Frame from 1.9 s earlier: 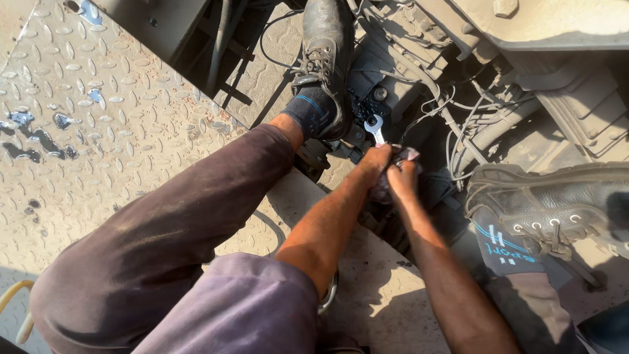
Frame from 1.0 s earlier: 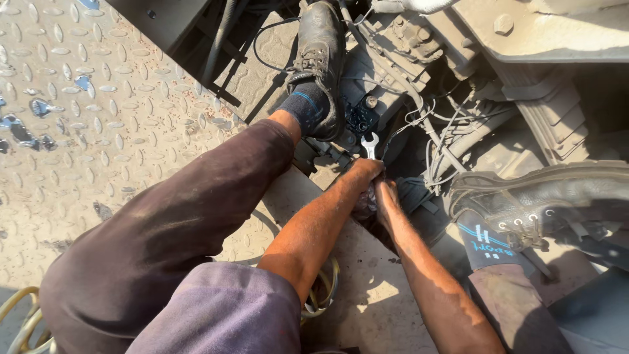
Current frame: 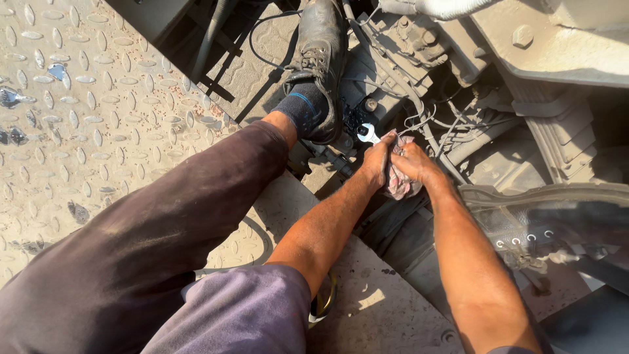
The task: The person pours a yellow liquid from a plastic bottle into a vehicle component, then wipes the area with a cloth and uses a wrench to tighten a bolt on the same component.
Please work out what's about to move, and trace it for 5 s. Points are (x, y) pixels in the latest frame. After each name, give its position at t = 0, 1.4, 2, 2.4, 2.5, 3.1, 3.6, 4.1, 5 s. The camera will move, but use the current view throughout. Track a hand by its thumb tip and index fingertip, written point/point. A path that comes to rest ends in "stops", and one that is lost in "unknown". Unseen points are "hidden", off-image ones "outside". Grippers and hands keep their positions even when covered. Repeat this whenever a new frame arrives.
silver open-end wrench: (375, 140) (360, 157) (382, 149) (368, 134) (357, 134) (391, 143) (327, 103) (330, 109) (354, 142)
dirty pink cloth: (400, 175) (355, 206) (409, 192) (407, 171) (394, 169) (359, 161) (332, 155) (352, 153) (374, 145)
left hand: (392, 130)/(398, 138) (364, 171)/(359, 175) (402, 149)/(404, 159) (391, 132)/(398, 138) (381, 128)/(390, 133) (336, 149)/(336, 155) (343, 124)/(334, 129) (351, 111)/(350, 121) (304, 129)/(312, 133)
right hand: (390, 151)/(400, 148) (354, 181)/(345, 187) (401, 170)/(402, 173) (394, 153)/(397, 156) (381, 149)/(384, 153) (317, 130)/(319, 132) (323, 144)/(315, 148) (351, 132)/(345, 139) (285, 114)/(291, 120)

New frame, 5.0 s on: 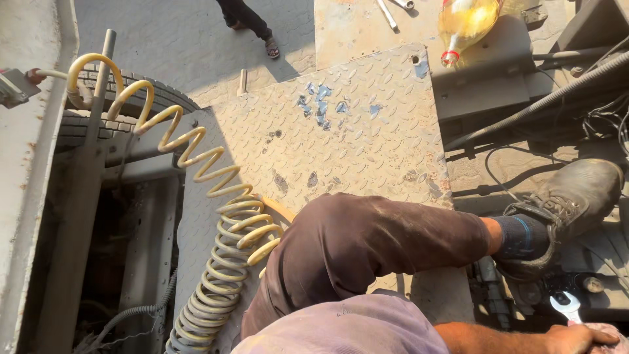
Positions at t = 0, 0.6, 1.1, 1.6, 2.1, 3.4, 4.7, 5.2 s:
silver open-end wrench: (572, 314) (575, 349) (557, 314) (576, 315) (562, 305) (591, 327) (588, 330) (611, 331)
dirty pink cloth: (603, 339) outside (519, 353) outside outside outside outside outside
left hand: (522, 255)/(523, 266) (520, 312)/(510, 304) (565, 342)/(552, 342) (608, 333)/(609, 351) (596, 328)/(586, 335) (622, 351)/outside (595, 352)/(576, 348) outside
right hand: (524, 229)/(521, 238) (575, 292)/(559, 296) (552, 342)/(535, 336) (593, 346)/outside (582, 343)/outside outside outside outside

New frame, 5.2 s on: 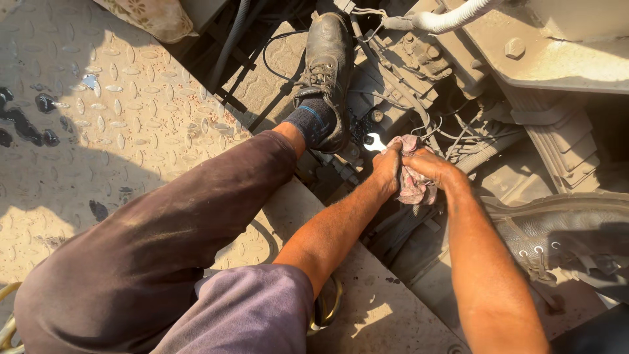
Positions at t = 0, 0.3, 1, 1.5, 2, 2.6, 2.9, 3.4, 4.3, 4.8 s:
silver open-end wrench: (380, 147) (372, 143) (370, 157) (373, 146) (374, 141) (365, 156) (375, 155) (375, 149) (370, 146) (368, 145)
dirty pink cloth: (415, 179) (405, 179) (368, 202) (403, 182) (407, 178) (362, 200) (381, 202) (410, 184) (405, 176) (396, 180)
left hand: (397, 138)/(403, 147) (391, 137)/(394, 147) (380, 164)/(375, 169) (391, 140)/(396, 149) (390, 137)/(391, 148) (374, 166)/(367, 169) (389, 161)/(387, 169) (393, 142)/(402, 149) (386, 137)/(400, 141) (383, 140)/(390, 148)
right hand: (400, 160)/(399, 168) (398, 159)/(400, 164) (378, 183)/(368, 188) (394, 160)/(396, 166) (395, 159)/(401, 165) (373, 188)/(365, 188) (387, 179)/(382, 187) (396, 162)/(404, 166) (391, 157)/(398, 164) (388, 158)/(393, 162)

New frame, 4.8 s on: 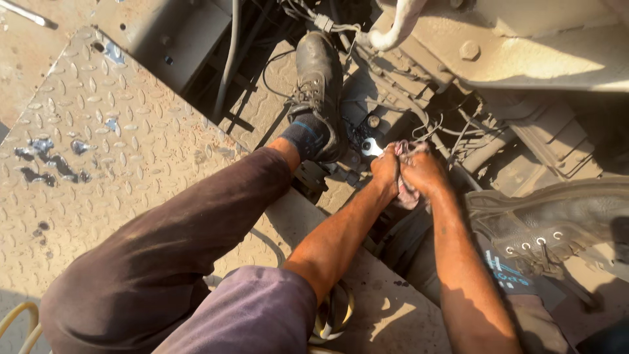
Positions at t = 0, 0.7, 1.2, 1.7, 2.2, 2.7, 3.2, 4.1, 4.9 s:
silver open-end wrench: (376, 150) (377, 173) (380, 149) (376, 147) (374, 146) (377, 148) (374, 152) (378, 151) (377, 145)
dirty pink cloth: (406, 182) (385, 216) (415, 182) (413, 172) (407, 169) (411, 170) (392, 180) (402, 184) (413, 164)
left hand: (391, 144)/(399, 152) (390, 171)/(391, 180) (396, 142)/(408, 149) (387, 137)/(402, 142) (391, 133)/(414, 138) (393, 139)/(403, 143) (391, 158)/(394, 167) (399, 147)/(413, 154) (390, 132)/(412, 131)
right hand: (396, 162)/(402, 165) (389, 193)/(384, 199) (398, 159)/(408, 164) (394, 155)/(409, 158) (392, 154)/(408, 156) (398, 154)/(404, 156) (395, 177)/(397, 182) (396, 161)/(406, 170) (392, 150)/(406, 148)

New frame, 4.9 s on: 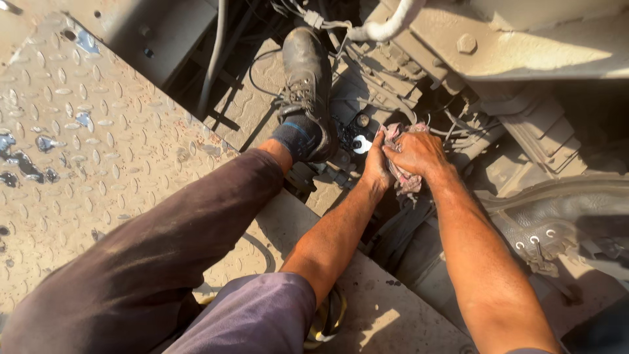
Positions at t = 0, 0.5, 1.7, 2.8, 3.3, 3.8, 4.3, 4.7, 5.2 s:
dirty pink cloth: (404, 166) (403, 158) (391, 162) (378, 180) (388, 185) (399, 163) (396, 162) (395, 154) (390, 155)
left hand: (381, 132)/(404, 131) (382, 126)/(403, 128) (380, 143)/(385, 151) (383, 160)/(384, 167) (390, 149)/(400, 156) (383, 129)/(404, 131) (379, 127)/(402, 130) (375, 123)/(395, 126) (375, 130)/(382, 138)
right hand: (383, 152)/(398, 149) (385, 147)/(400, 150) (385, 167)/(389, 169) (375, 180)/(378, 186) (381, 164)/(394, 173) (382, 146)/(396, 147) (379, 146)/(396, 148) (377, 141)/(395, 147) (381, 147)/(391, 151)

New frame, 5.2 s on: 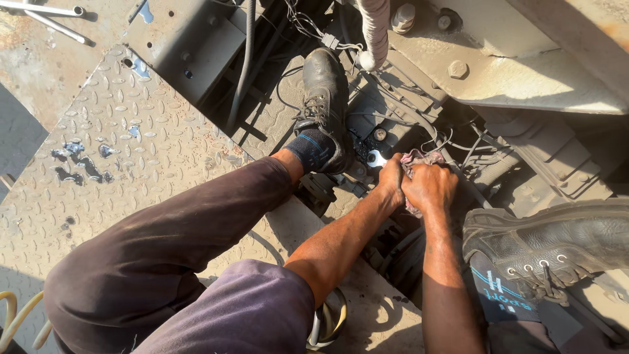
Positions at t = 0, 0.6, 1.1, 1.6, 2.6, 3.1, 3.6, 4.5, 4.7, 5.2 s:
silver open-end wrench: (381, 161) (389, 157) (380, 164) (385, 160) (384, 157) (384, 162) (385, 162) (388, 156) (391, 152) (403, 167)
dirty pink cloth: (413, 177) (407, 180) (389, 195) (409, 192) (418, 170) (418, 174) (408, 181) (408, 176) (414, 173) (412, 196)
left hand: (400, 152)/(408, 160) (407, 161)/(410, 169) (399, 172)/(398, 180) (408, 157)/(422, 164) (400, 142)/(416, 145) (405, 152)/(411, 160) (408, 160)/(411, 170) (410, 159)/(411, 169) (411, 161)/(413, 172) (423, 167)/(427, 176)
right hand: (402, 169)/(414, 173) (400, 177)/(406, 184) (389, 189)/(394, 198) (400, 172)/(414, 180) (400, 163)/(414, 165) (405, 172)/(414, 171) (403, 178)/(410, 183) (401, 175)/(408, 181) (402, 177)/(407, 183) (412, 184)/(422, 193)

